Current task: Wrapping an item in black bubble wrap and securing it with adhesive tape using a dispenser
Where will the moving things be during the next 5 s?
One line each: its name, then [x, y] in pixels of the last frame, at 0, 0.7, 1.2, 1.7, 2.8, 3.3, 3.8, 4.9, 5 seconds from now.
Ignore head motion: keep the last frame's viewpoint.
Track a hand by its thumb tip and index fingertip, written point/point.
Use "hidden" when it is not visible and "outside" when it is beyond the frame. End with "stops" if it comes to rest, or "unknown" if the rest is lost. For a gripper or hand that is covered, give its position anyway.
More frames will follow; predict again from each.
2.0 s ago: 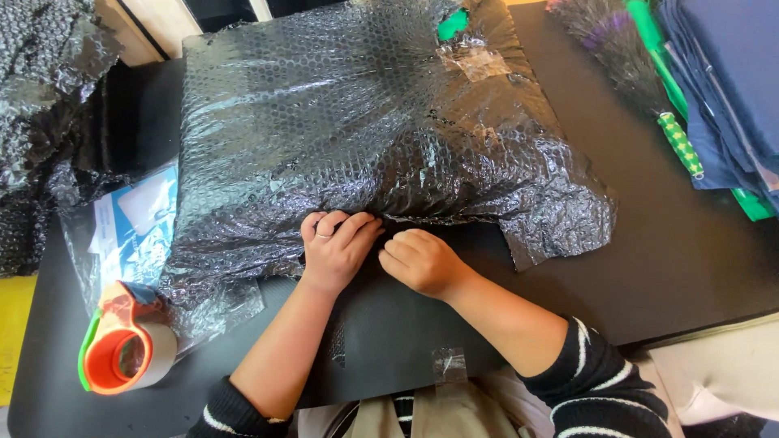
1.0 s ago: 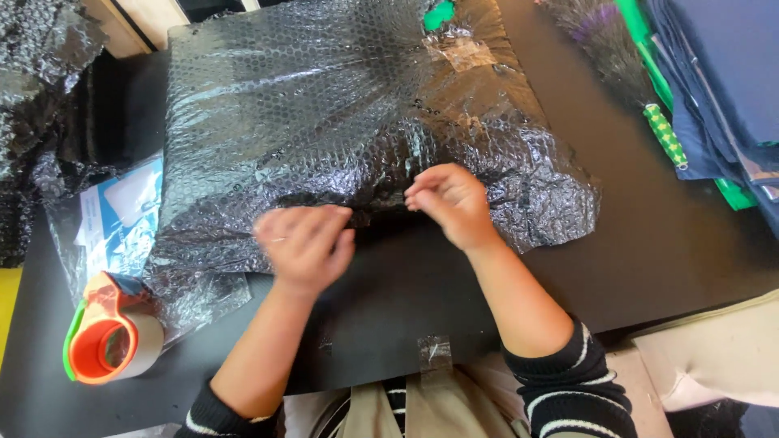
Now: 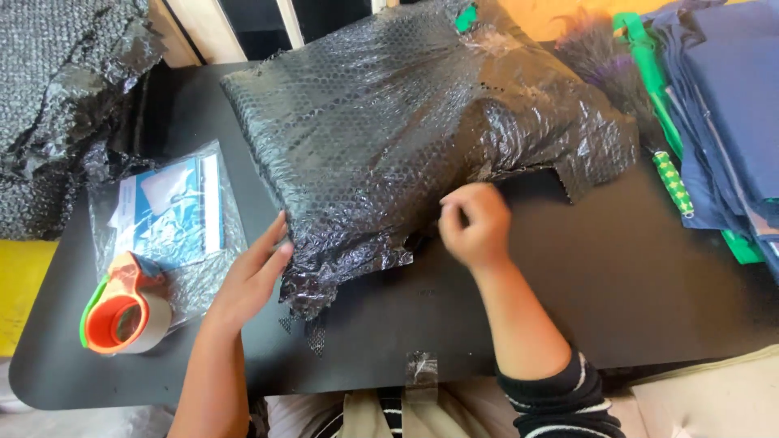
left hand: [287, 244]/[282, 215] [304, 296]/[307, 282] [307, 279]/[327, 265] [331, 257]/[337, 260] [340, 264]/[336, 260] [322, 268]/[333, 267] [329, 265]/[328, 264] [338, 263]/[330, 261] [336, 258]/[315, 255]
right hand: [452, 197]/[442, 206] [362, 261]/[349, 256] [357, 259]/[340, 255] [351, 265]/[359, 272] [350, 238]/[350, 240] [351, 239]/[353, 247] [352, 254]/[370, 268] [343, 238]/[350, 233] [344, 238]/[352, 232]

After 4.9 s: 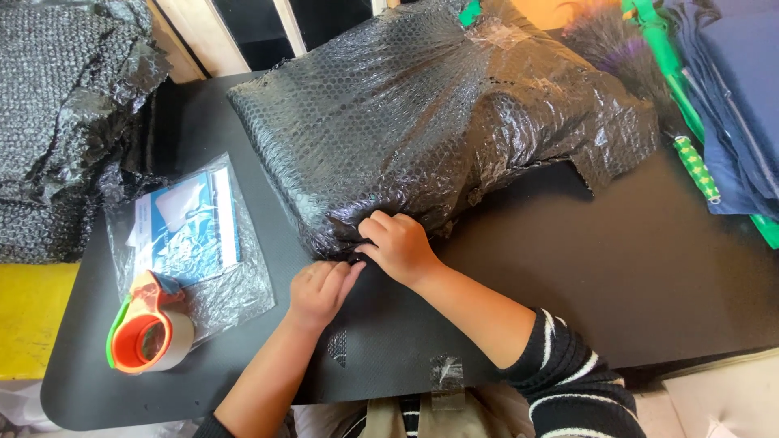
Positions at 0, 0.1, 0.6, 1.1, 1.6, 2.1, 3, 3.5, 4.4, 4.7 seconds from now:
black bubble-wrapped package: [408, 124] [407, 123] [401, 123] [398, 129] [397, 143] [393, 147] [388, 147] [385, 147] [391, 114] [395, 111]
clear tape strip: [447, 378] [447, 378] [447, 378] [447, 378] [447, 378] [445, 380] [440, 394] [416, 346] [351, 241] [350, 241]
left hand: [356, 269]/[347, 268] [353, 264]/[332, 263] [337, 251]/[323, 254] [341, 254]/[321, 255] [338, 252]/[319, 253] [338, 254]/[319, 254] [338, 253]/[322, 253] [339, 251]/[320, 254] [330, 256]/[325, 253] [349, 253]/[324, 250]
right hand: [359, 243]/[367, 239] [360, 244]/[369, 238] [357, 245]/[363, 237] [462, 321]/[456, 308] [461, 368]/[461, 351] [459, 364]/[459, 364] [461, 400]/[466, 415] [416, 352]/[440, 342] [353, 236]/[366, 240] [350, 235]/[363, 235]

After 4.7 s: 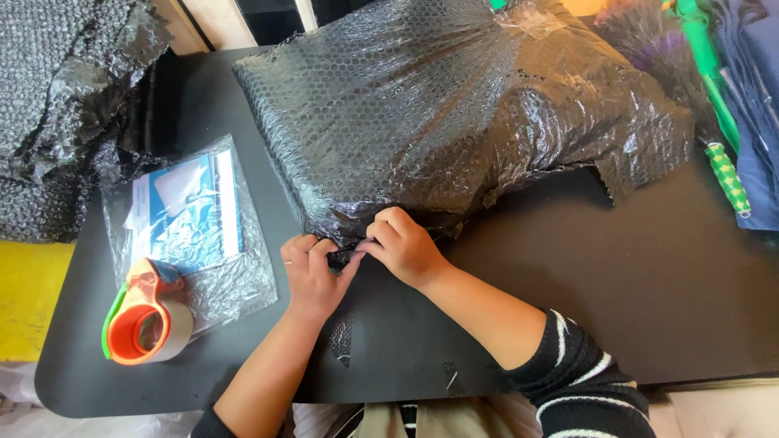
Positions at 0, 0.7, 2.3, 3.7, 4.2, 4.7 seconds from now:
orange and green tape dispenser: [146, 316] [146, 316] [146, 316] [129, 329] [203, 312] [402, 225]
left hand: [356, 252]/[330, 248] [353, 251]/[331, 251] [317, 247]/[310, 227] [154, 320]/[67, 327] [222, 347]/[182, 302] [408, 276]/[373, 188]
right hand: [359, 234]/[373, 235] [351, 271]/[351, 268] [686, 207]/[672, 227] [757, 240]/outside outside outside

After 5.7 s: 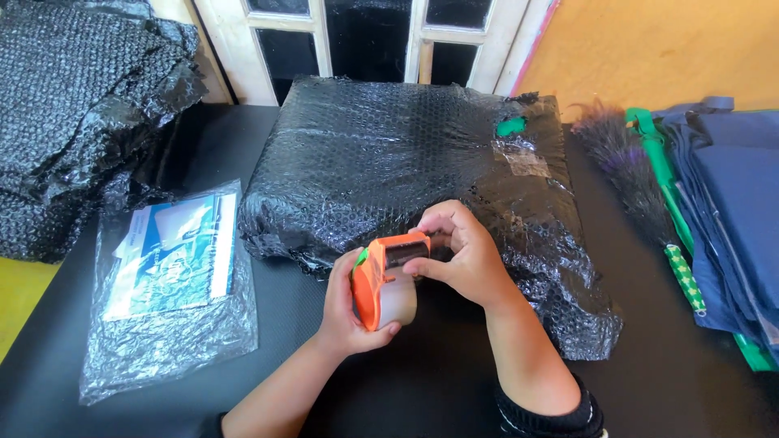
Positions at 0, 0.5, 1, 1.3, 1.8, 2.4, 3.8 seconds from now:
orange and green tape dispenser: [387, 282] [381, 277] [376, 266] [380, 268] [381, 268] [385, 268] [426, 307]
left hand: [400, 328]/[358, 251] [401, 319]/[354, 247] [391, 303]/[360, 269] [404, 319]/[385, 293] [406, 314]/[389, 298] [406, 318]/[388, 305] [415, 349]/[385, 344]
right hand: [405, 268]/[425, 228] [403, 252]/[407, 239] [408, 235]/[411, 240] [407, 233]/[416, 236] [410, 238]/[417, 240] [419, 241]/[428, 249] [502, 252]/[525, 261]

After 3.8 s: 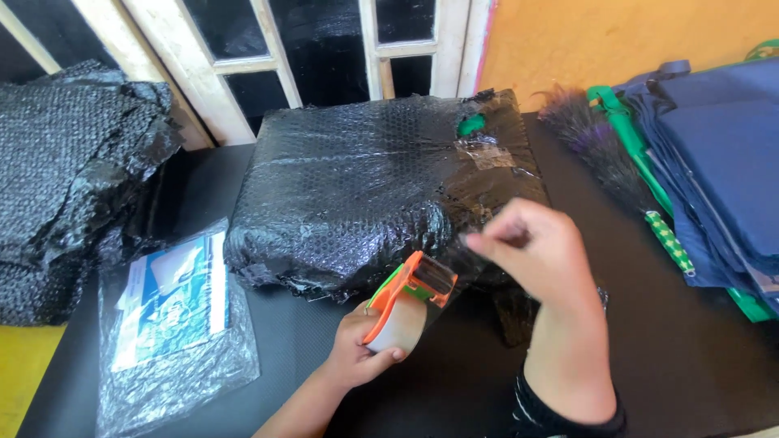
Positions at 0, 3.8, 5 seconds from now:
orange and green tape dispenser: [405, 305] hidden [219, 348]
clear tape strip: [460, 253] [609, 433] [607, 437]
left hand: [402, 347]/[376, 348] [297, 357]/[283, 351] [472, 377]/[461, 373]
right hand: [466, 241]/[489, 245] outside/[638, 430] outside

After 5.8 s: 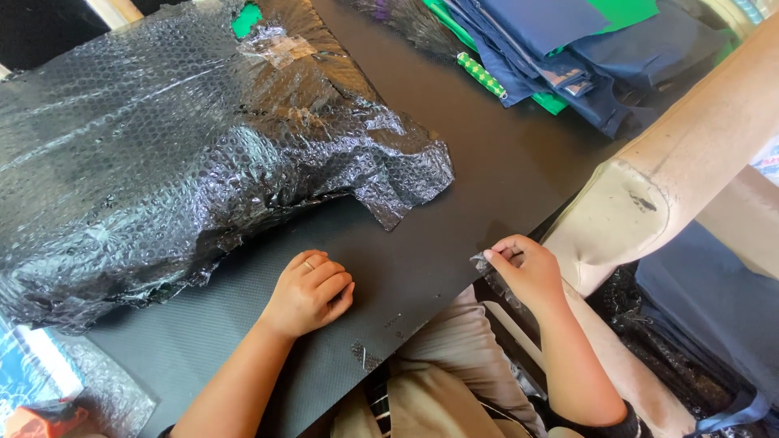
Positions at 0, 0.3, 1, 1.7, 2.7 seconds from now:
black bubble-wrapped package: [195, 152] [195, 152] [181, 144] [189, 145] [183, 152]
left hand: [354, 280]/[346, 284] [355, 281]/[347, 284] [345, 236]/[355, 200] [343, 214]/[344, 210] [323, 246]/[330, 253]
right hand: [489, 255]/[495, 254] [484, 252]/[492, 252] [424, 191]/[429, 145] [371, 203]/[372, 168] [384, 230]/[371, 222]

